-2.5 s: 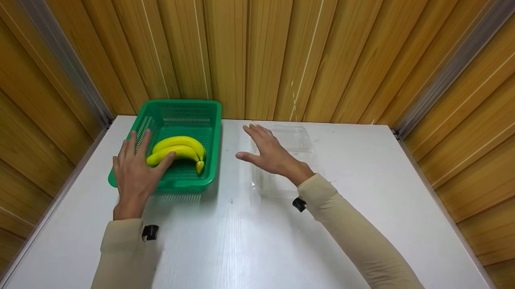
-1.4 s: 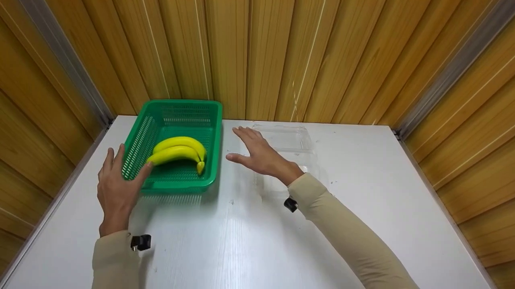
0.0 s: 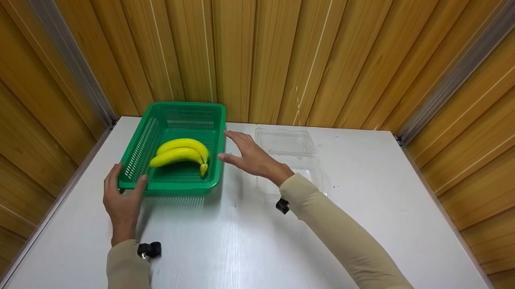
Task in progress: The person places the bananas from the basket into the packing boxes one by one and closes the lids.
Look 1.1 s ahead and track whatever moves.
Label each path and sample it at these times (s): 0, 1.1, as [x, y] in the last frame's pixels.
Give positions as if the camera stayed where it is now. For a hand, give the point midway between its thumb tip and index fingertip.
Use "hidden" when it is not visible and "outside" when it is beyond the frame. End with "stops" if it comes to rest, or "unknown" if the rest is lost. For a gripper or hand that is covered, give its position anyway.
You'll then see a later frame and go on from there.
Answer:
right hand: [225, 146] [215, 145]

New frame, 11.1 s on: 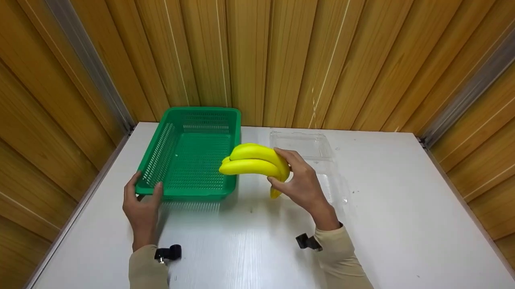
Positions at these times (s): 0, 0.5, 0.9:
yellow banana bunch: [257, 160] [269, 157] [277, 155]
right hand: [275, 166] [287, 163] [295, 162]

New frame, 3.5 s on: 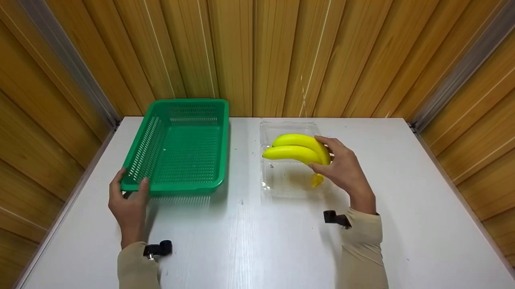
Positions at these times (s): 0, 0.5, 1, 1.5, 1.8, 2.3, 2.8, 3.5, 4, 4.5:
yellow banana bunch: [299, 149] [300, 152] [299, 155] [298, 157] [297, 158] [296, 160] stops
right hand: [317, 154] [318, 157] [318, 159] [315, 161] [314, 161] [313, 163] [312, 164] [313, 165] [314, 163] [321, 155]

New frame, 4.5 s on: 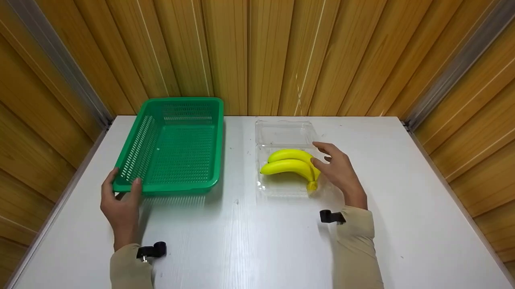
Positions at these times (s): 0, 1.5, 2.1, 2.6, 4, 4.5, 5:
left hand: [131, 175] [131, 175] [130, 175] [130, 175] [128, 168] [135, 163] [149, 161]
right hand: [317, 154] [327, 152] [327, 154] stops

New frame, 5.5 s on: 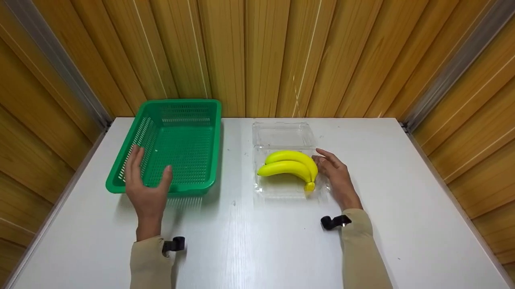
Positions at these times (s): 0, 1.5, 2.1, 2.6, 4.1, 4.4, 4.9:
left hand: [160, 159] [193, 155] [207, 154] [218, 154] [256, 151] [261, 154] [264, 158]

